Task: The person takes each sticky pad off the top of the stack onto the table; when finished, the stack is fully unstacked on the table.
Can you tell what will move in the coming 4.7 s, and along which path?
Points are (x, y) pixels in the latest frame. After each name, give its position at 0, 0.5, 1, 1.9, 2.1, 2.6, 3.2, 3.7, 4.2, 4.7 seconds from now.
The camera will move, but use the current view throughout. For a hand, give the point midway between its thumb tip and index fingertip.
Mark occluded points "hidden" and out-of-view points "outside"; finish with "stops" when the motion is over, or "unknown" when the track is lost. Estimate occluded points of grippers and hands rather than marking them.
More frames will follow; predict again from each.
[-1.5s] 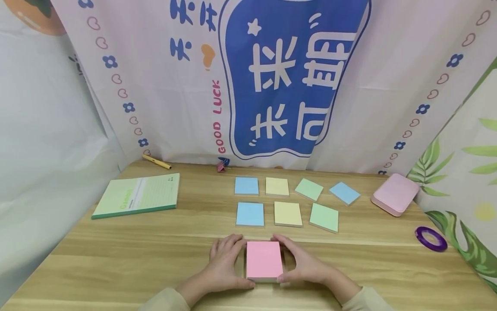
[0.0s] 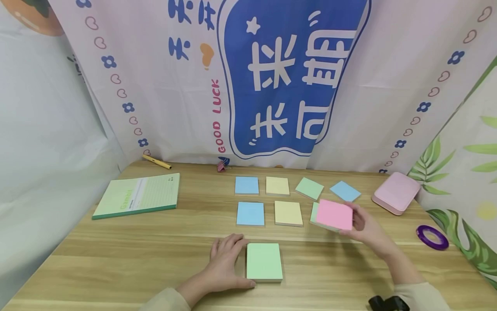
pink sticky pad: (335, 215) (364, 216) (367, 222) stops
green sticky pad: (264, 262) (264, 262) (264, 262) (264, 262) (264, 262) (264, 262) (264, 261) (271, 256) (307, 241) (323, 249)
right hand: (334, 217) (364, 216) (370, 219) (316, 210) (294, 225) (269, 253) (263, 258) (268, 252) (304, 239) (320, 244)

